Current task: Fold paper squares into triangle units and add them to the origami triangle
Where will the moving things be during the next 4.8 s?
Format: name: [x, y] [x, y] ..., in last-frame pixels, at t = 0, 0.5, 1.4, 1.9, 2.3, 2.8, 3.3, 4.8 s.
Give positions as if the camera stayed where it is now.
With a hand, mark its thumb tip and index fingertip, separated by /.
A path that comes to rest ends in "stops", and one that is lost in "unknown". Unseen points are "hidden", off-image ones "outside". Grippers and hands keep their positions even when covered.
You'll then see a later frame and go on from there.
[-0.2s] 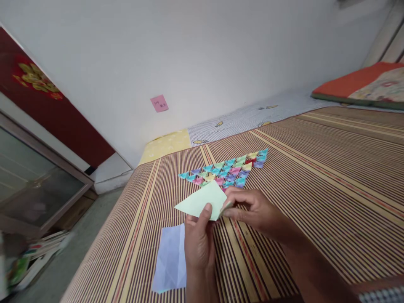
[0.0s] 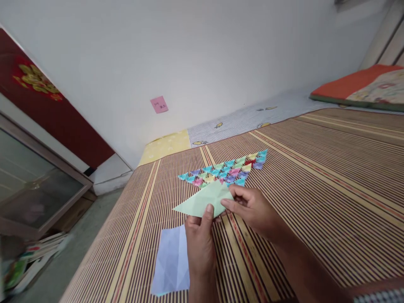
light green folded paper: [205, 200] [206, 205] [207, 206] [208, 207] [208, 210] [209, 209] [210, 210] [203, 202]
left hand: [213, 204]/[206, 192] [217, 206]/[211, 197] [218, 203]/[216, 197] [219, 203]/[212, 194] [219, 203]/[214, 195] [221, 205]/[213, 194] [224, 206]/[213, 194] [215, 203]/[210, 196]
right hand: [221, 200]/[228, 207] [223, 193]/[228, 201] [223, 197]/[236, 206] [224, 198]/[235, 205] [224, 198]/[235, 205] [225, 198]/[236, 205] [222, 200]/[227, 199] [215, 208]/[223, 214]

